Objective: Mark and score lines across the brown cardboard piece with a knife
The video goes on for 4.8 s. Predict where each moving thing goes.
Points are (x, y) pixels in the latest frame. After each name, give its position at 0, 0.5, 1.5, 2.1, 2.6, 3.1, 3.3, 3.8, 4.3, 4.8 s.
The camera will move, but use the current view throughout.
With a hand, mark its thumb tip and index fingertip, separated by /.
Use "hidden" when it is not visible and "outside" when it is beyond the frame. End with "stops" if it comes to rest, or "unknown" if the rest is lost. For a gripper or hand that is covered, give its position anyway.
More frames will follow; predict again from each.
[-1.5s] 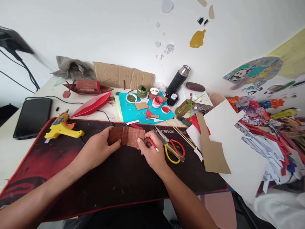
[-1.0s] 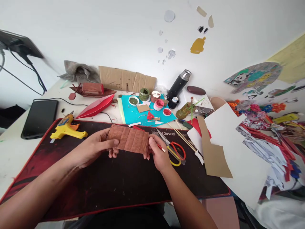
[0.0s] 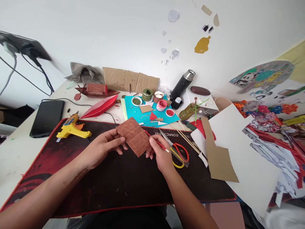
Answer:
red pencil: (158, 142) (155, 145) (158, 145) (156, 146) (156, 144) (167, 146) (179, 145) (182, 150) (157, 152) (152, 142)
clear plastic ruler: hidden (162, 137) (162, 137) (162, 137) (162, 137) (162, 137) (162, 137) (166, 143) (146, 153) (139, 145)
left hand: (128, 139)/(127, 137) (129, 136)/(126, 135) (128, 136)/(125, 132) (133, 152)/(132, 139) (132, 152)/(132, 138) (129, 142)/(132, 133) (149, 143)/(153, 140) (158, 144)/(158, 146) (121, 165)/(138, 157) (121, 159)/(135, 148)
right hand: (149, 137)/(148, 142) (145, 139)/(146, 146) (150, 140)/(149, 143) (147, 141)/(147, 144) (148, 141)/(147, 144) (160, 143)/(157, 143) (172, 138)/(169, 138) (174, 142)/(170, 143) (146, 160)/(146, 152) (144, 150)/(143, 144)

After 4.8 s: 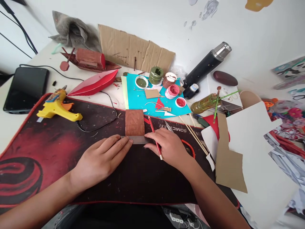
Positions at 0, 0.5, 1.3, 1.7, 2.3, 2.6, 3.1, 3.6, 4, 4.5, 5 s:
red pencil: (155, 137) (159, 135) (160, 133) (160, 131) (160, 130) stops
clear plastic ruler: (139, 140) (141, 134) (143, 133) (142, 132) stops
left hand: (116, 151)/(133, 142) (129, 156)/(140, 146) (134, 152)/(138, 140) (133, 151)/(138, 139) (133, 152)/(137, 139) (132, 153)/(137, 138) (131, 152)/(137, 138) (132, 151)/(139, 136) stops
right hand: (144, 145)/(144, 138) (150, 138)/(147, 134) (151, 136)/(149, 133) (152, 135)/(148, 130) (152, 134)/(148, 128) stops

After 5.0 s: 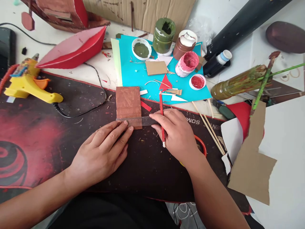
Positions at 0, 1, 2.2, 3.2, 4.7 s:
red pencil: (163, 119) (172, 131) (166, 131) (163, 125) (163, 124)
right hand: (154, 123)/(147, 117) (163, 121)/(151, 127) (157, 120)/(146, 127) (155, 124)/(147, 119) (156, 123)/(149, 118)

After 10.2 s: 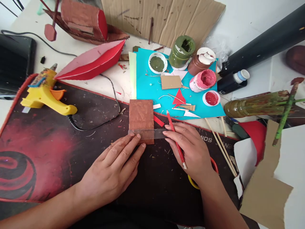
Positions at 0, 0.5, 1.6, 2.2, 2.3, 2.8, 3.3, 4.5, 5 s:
red pencil: (176, 139) (176, 139) (176, 139) (176, 138) (176, 139) (175, 139) (191, 139) (192, 142) (189, 143)
clear plastic ruler: (152, 134) (152, 134) (152, 134) (152, 134) (152, 134) (152, 134) (166, 133) (168, 135) (166, 136)
left hand: (135, 162)/(144, 146) (136, 162)/(144, 145) (136, 163)/(144, 146) (136, 161)/(145, 145) (136, 161)/(145, 145) (136, 159)/(145, 145) (136, 160)/(147, 146) (137, 162)/(149, 145) (135, 157)/(150, 140)
right hand: (169, 138)/(161, 133) (168, 137)/(160, 133) (168, 137)/(161, 133) (168, 137)/(160, 133) (168, 137)/(160, 133) (168, 138)/(161, 133) (182, 137)/(176, 133) (183, 140)/(175, 135) (181, 140)/(173, 135)

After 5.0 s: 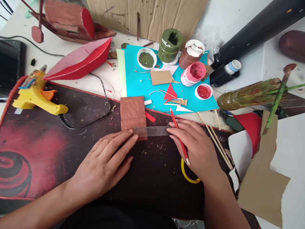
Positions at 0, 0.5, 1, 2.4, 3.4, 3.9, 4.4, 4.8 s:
red pencil: (180, 137) (182, 140) (172, 148) (175, 150) (178, 142) (177, 142) (176, 139) (179, 137)
clear plastic ruler: (156, 132) (154, 132) (140, 137) (142, 142) (149, 131) (151, 133) (153, 132) (154, 130)
left hand: (127, 153)/(139, 135) (134, 130)/(130, 126) (123, 119)/(109, 136) (127, 144)/(116, 150) unknown
right hand: (172, 135)/(164, 130) (175, 138)/(164, 132) (166, 145)/(158, 143) (170, 146)/(160, 144) (170, 139)/(162, 137) (172, 139)/(163, 137) (172, 137)/(161, 133) (173, 135)/(163, 130)

